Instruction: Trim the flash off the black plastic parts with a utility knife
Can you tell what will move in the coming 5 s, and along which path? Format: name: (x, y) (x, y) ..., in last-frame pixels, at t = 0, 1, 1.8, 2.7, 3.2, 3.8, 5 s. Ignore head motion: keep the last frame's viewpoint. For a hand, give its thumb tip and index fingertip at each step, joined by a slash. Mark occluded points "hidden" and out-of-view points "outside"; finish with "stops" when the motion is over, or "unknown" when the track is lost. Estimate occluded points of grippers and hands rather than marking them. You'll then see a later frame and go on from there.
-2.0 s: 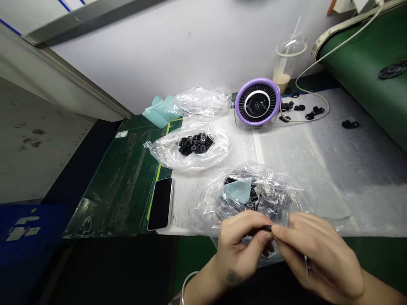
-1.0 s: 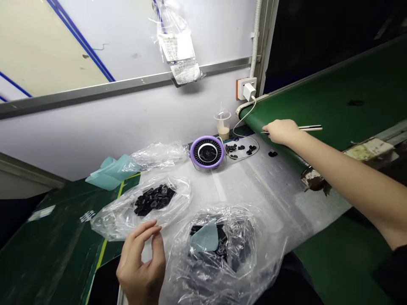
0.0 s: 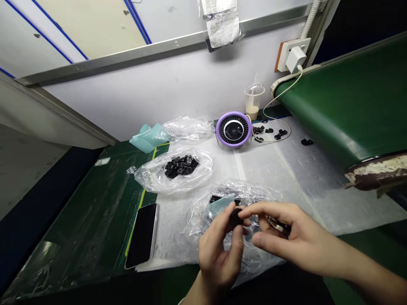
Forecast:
utility knife: (277, 225) (305, 216) (305, 215) (312, 215) (311, 210) (311, 205) (309, 204)
black plastic part: (237, 218) (241, 238) (241, 237) (243, 237) (238, 222) (246, 226) (251, 230)
left hand: (239, 230)/(235, 207) (242, 242)/(250, 236) (243, 244)/(249, 235) (244, 243)/(250, 235) (241, 236)/(248, 218) (244, 248)/(245, 216) (247, 251)/(256, 222)
right hand: (250, 234)/(243, 225) (253, 234)/(254, 246) (259, 244)/(252, 250) (269, 245)/(264, 253) (260, 230)/(261, 230) (263, 237)/(266, 243) (265, 245)/(272, 250)

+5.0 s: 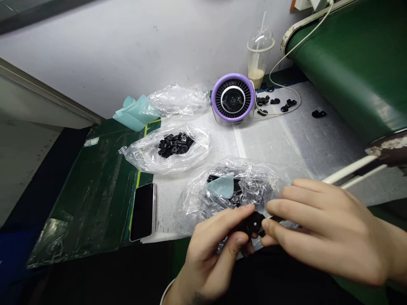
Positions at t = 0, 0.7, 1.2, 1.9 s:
utility knife: (331, 186) (263, 210) (324, 211) (288, 223)
black plastic part: (252, 224) (240, 226) (241, 225) (247, 232)
left hand: (246, 240)/(259, 209) (234, 226)/(243, 220) (231, 224)/(241, 219) (238, 229)/(250, 225)
right hand: (269, 234)/(276, 238) (290, 223)/(267, 214) (306, 268)/(261, 235) (257, 231)/(256, 228)

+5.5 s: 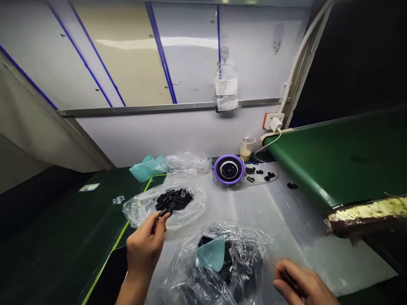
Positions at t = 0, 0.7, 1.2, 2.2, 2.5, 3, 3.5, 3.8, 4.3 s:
utility knife: (293, 283) (293, 264) (294, 248) (291, 273) (290, 275) (291, 274) (291, 272) (295, 268) (301, 262)
black plastic part: hidden (356, 156) (268, 247) (236, 282) (235, 284) (234, 285) (235, 284) (235, 277) (244, 280)
right hand: (268, 276)/(273, 289) (345, 158)/(352, 154) (272, 253)/(261, 247) (254, 296)/(247, 298) (254, 297)/(248, 301) (253, 297)/(248, 299) (253, 295)/outside (258, 275)/(252, 277) (262, 291)/(265, 304)

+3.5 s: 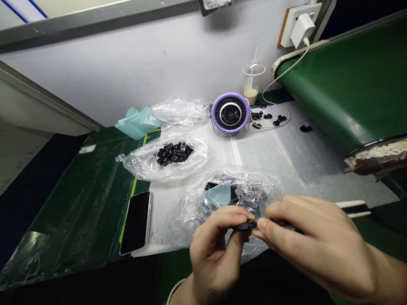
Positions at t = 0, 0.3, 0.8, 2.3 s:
utility knife: (316, 215) (321, 211) (327, 204) (334, 199)
black plastic part: (245, 226) (245, 220) (255, 222) (261, 225)
left hand: (243, 226)/(249, 225) (243, 222)/(253, 216) (249, 235)/(256, 208) (257, 241)/(264, 210)
right hand: (266, 236)/(264, 243) (273, 220)/(265, 222) (276, 230)/(276, 238) (278, 240)/(290, 254)

